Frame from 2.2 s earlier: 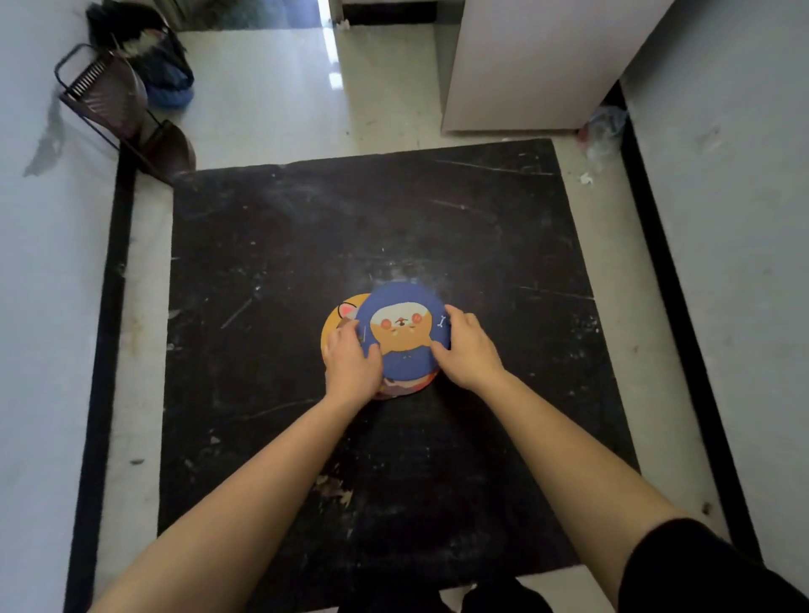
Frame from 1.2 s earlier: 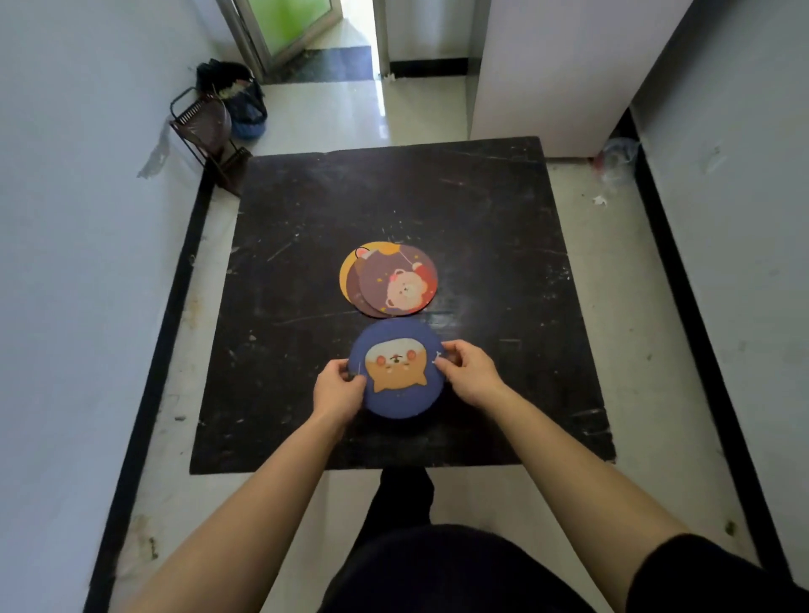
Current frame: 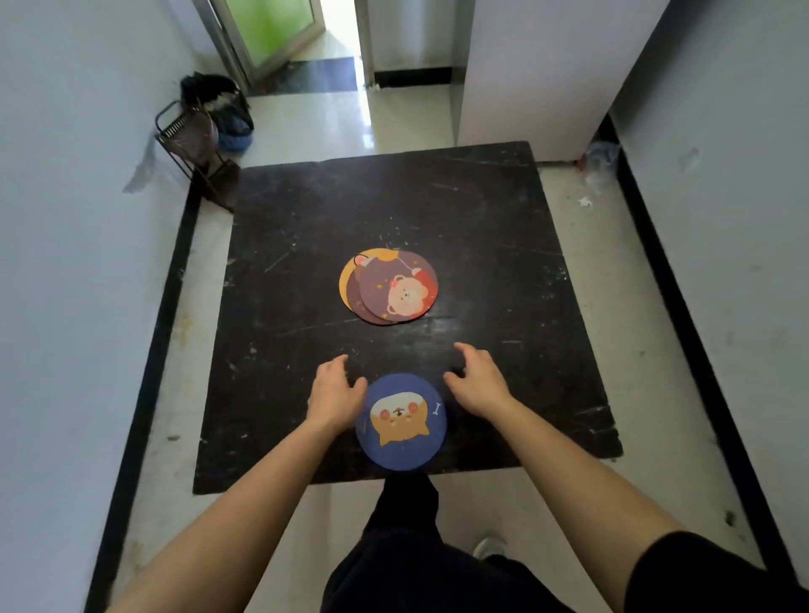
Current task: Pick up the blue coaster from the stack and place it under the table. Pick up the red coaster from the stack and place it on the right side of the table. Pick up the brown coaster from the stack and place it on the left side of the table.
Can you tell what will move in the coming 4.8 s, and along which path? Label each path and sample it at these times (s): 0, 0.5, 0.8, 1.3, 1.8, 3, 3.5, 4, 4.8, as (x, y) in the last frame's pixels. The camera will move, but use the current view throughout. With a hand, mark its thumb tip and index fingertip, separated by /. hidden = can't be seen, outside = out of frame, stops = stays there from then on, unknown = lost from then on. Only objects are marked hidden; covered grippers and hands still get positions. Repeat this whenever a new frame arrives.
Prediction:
red coaster with pink bear and balloon: (398, 286) (394, 271) (398, 276) (527, 240) (755, 199) (538, 258) (528, 270) stops
brown coaster with bear and sun: (355, 296) (355, 296) (355, 296) (355, 296) (355, 296) (355, 296) (355, 296) (355, 296) (378, 306)
left hand: (362, 378)/(342, 355) (376, 298)/(362, 285) (371, 292)/(364, 289) (476, 261)/(477, 255) (685, 229)/(693, 225) (546, 292)/(541, 298) (540, 305)/(535, 313) (495, 285)/(470, 306) (399, 305)/(385, 325)
right hand: (445, 373)/(457, 344) (423, 293)/(443, 274) (428, 289)/(436, 282) (556, 258)/(555, 250) (770, 207)/(759, 203) (537, 234)/(529, 235) (529, 243)/(517, 241) (494, 204)/(470, 190) (417, 264)/(393, 261)

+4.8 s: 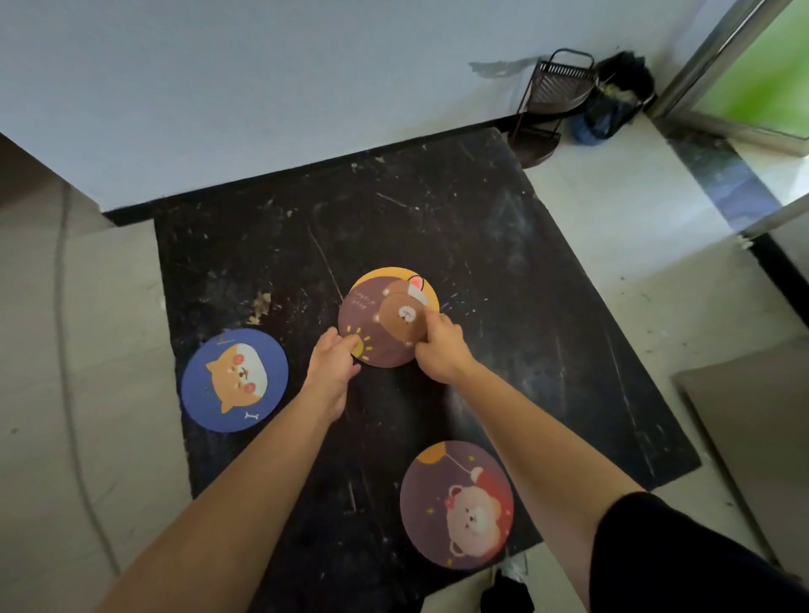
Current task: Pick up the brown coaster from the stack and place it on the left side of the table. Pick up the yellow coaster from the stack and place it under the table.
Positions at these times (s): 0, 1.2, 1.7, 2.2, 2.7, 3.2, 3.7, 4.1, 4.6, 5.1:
brown coaster with bear and sun: (383, 322) (723, 266) outside (695, 126) (555, 185) (551, 245) (534, 268) stops
yellow rabbit coaster: (407, 278) (407, 278) (407, 278) (407, 278) (407, 278) (407, 278) (407, 278) (407, 278) (397, 302) (398, 259)
left hand: (355, 338)/(340, 332) (724, 245)/(719, 216) outside (684, 118)/(663, 106) (553, 204)/(534, 205) (579, 271)/(565, 279) (561, 289)/(546, 310) (519, 306)/(499, 335) (416, 319)/(396, 356) (406, 302)/(394, 310)
right hand: (419, 346)/(422, 318) outside outside (786, 97)/(760, 92) (588, 132)/(559, 128) (546, 200)/(516, 206) (537, 222)/(512, 234) (490, 225)/(456, 228) (408, 282)/(369, 263) (390, 226)/(378, 231)

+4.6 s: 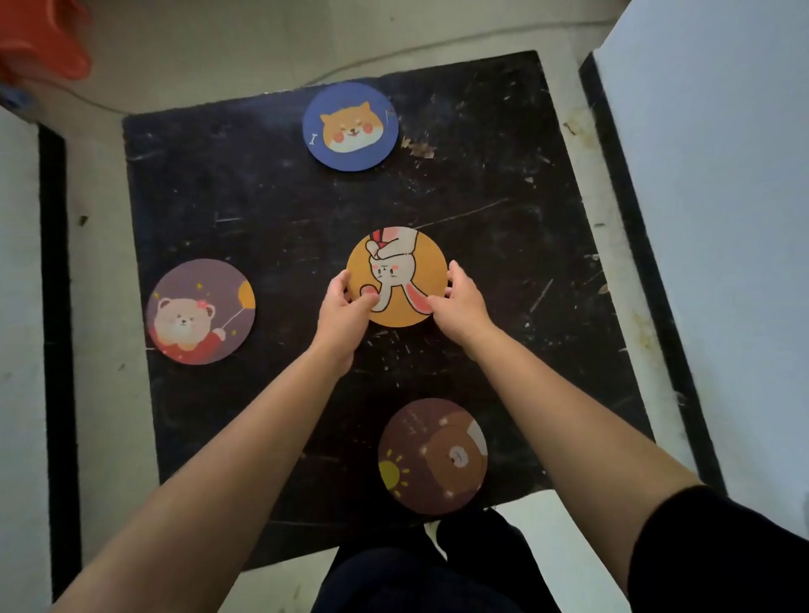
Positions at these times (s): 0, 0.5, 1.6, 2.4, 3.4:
yellow rabbit coaster: (397, 277) (434, 275) (717, 186) (542, 229) (550, 246)
left hand: (374, 292)/(345, 273) (386, 278)/(382, 266) (700, 211)/(692, 201) (568, 268)/(549, 280) (598, 255)/(564, 270)
right hand: (422, 293)/(456, 260) (484, 273)/(483, 263) (800, 145)/(790, 133) (548, 167)/(517, 169) (576, 196)/(535, 211)

